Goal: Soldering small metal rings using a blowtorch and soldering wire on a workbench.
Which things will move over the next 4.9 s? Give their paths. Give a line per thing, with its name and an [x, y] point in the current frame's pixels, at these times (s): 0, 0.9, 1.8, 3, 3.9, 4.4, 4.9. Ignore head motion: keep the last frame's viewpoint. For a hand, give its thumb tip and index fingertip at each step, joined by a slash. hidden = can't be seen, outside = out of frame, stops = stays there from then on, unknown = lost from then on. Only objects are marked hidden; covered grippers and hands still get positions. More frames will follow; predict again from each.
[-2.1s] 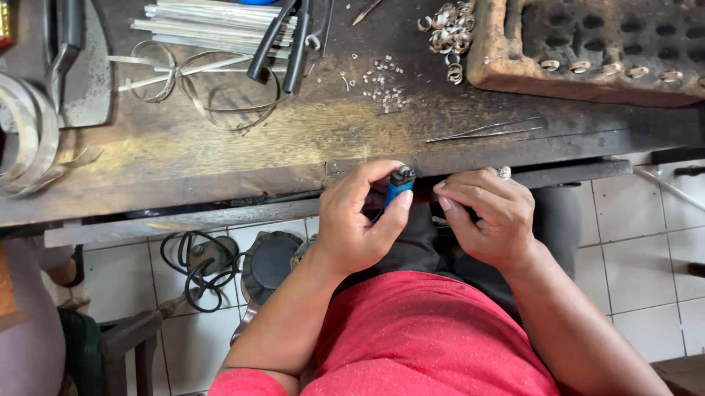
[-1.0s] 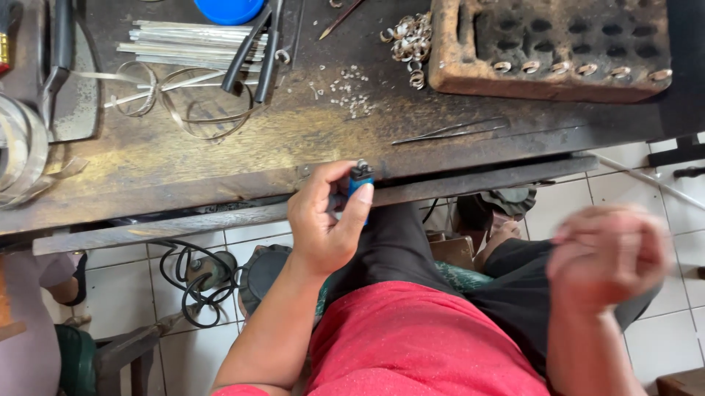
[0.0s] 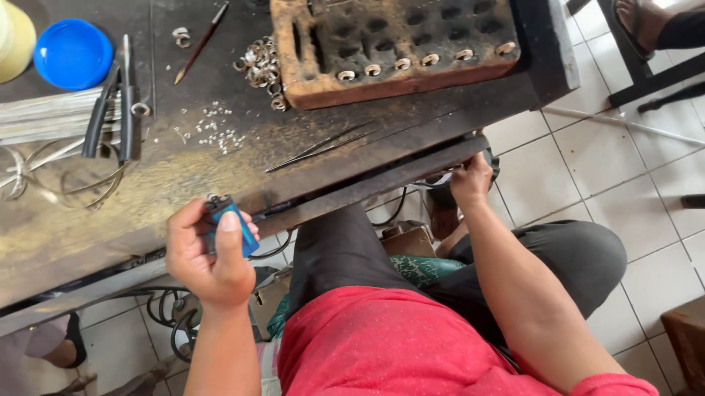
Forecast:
blue lighter: [232, 227] [289, 225] [329, 234] [297, 157] [324, 180] [131, 202] [118, 192]
curved-neck gas blowtorch: hidden [509, 111] [379, 112] [432, 153] [460, 146] [611, 111] [556, 178]
left hand: [229, 213]/[217, 204] [309, 229]/[293, 196] [358, 248]/[377, 229] [270, 135]/[311, 136] [275, 144]/[355, 169] [133, 215]/[122, 175] [164, 177]/[157, 153]
right hand: [461, 168]/[463, 159] [449, 236]/[451, 213] [395, 264]/[385, 244] [416, 256]/[415, 241] [424, 252]/[425, 236] [526, 189]/[525, 160] [546, 180]/[548, 167]

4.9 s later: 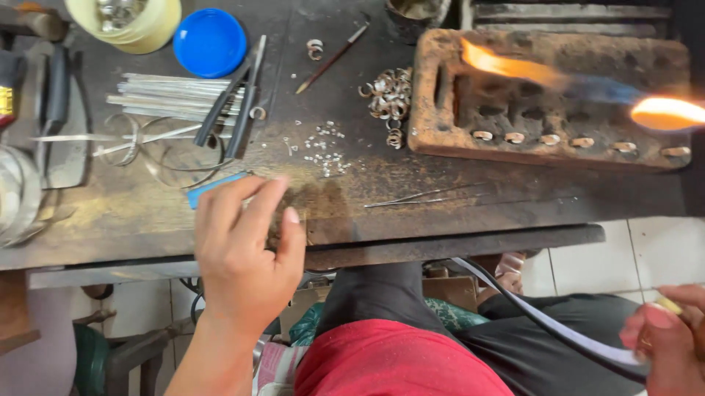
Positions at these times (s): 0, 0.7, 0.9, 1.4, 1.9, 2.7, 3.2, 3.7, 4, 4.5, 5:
curved-neck gas blowtorch: [674, 308] outside outside outside outside [692, 262] outside outside outside outside outside
thin metal soldering rod: [282, 66] [286, 58] [287, 55] [232, 65] [297, 275] [332, 163] [399, 206] [372, 188] [386, 183] [448, 166] [446, 157]
left hand: [282, 207]/[283, 183] [257, 89]/[257, 112] [269, 87]/[272, 92] [215, 96]/[214, 90] [302, 287]/[303, 255] [341, 164]/[348, 160] [395, 215]/[402, 208] [375, 191]/[384, 188] [383, 191]/[392, 181] [438, 184]/[447, 169] [436, 178]/[446, 165]
right hand: [662, 308]/[663, 291] [652, 310]/[659, 295] [693, 337]/[697, 321] [665, 327]/[673, 316] [653, 332]/[667, 342] [647, 346]/[676, 354] [659, 346]/[662, 349] [659, 345]/[656, 354] [664, 342]/[662, 344] [660, 351]/[666, 346] [653, 349]/[661, 354]

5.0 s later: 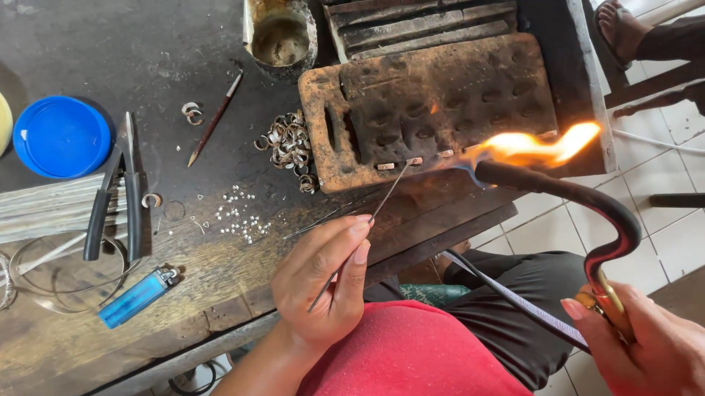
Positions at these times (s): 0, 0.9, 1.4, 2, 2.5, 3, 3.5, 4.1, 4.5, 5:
curved-neck gas blowtorch: [620, 245] [651, 242] [611, 248] [609, 246] [612, 244] [609, 242] [608, 242] [609, 243] [614, 241] [606, 244]

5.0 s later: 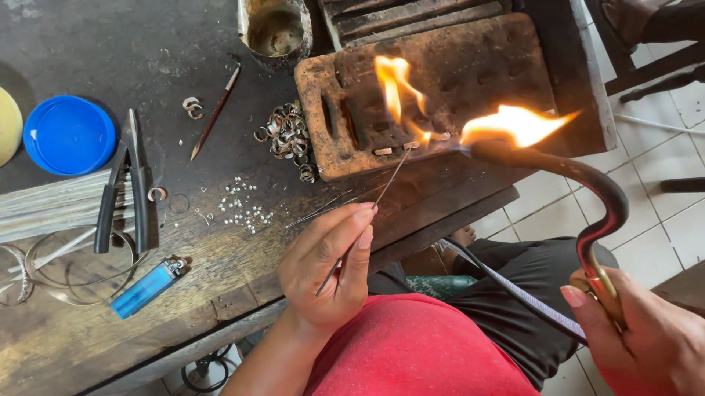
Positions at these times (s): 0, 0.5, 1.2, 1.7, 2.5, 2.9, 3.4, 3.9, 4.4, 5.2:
curved-neck gas blowtorch: [609, 223] [690, 223] [622, 219] [604, 220] [598, 223] [595, 224] [602, 222] stops
right hand: [580, 289]/[582, 277] [609, 290]/[609, 296] [578, 289]/[584, 281] [569, 293]/[572, 294] [568, 296]/[577, 290] [565, 296]/[576, 289] [570, 295]/[575, 286] stops

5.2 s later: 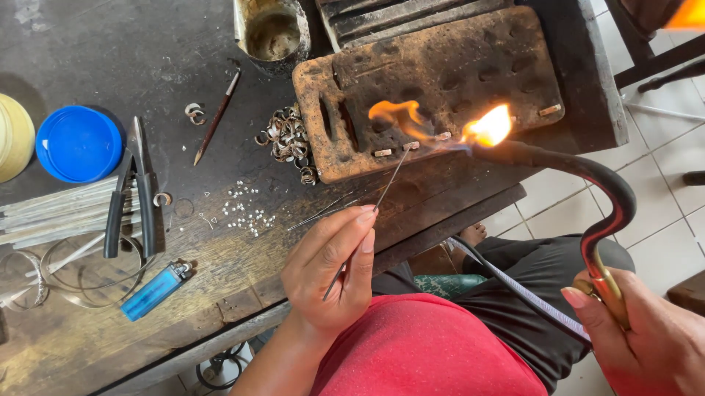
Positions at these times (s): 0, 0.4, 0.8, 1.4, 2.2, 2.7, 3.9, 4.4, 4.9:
curved-neck gas blowtorch: [616, 221] [618, 220] [624, 220] [620, 220] [641, 214] [611, 218] stops

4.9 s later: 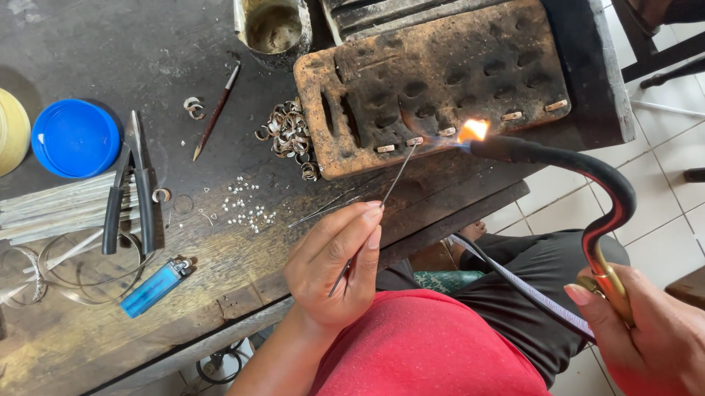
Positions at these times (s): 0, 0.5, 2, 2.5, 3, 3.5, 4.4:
curved-neck gas blowtorch: [616, 217] [636, 213] [637, 213] [612, 218] [614, 218] [612, 218] [618, 219]

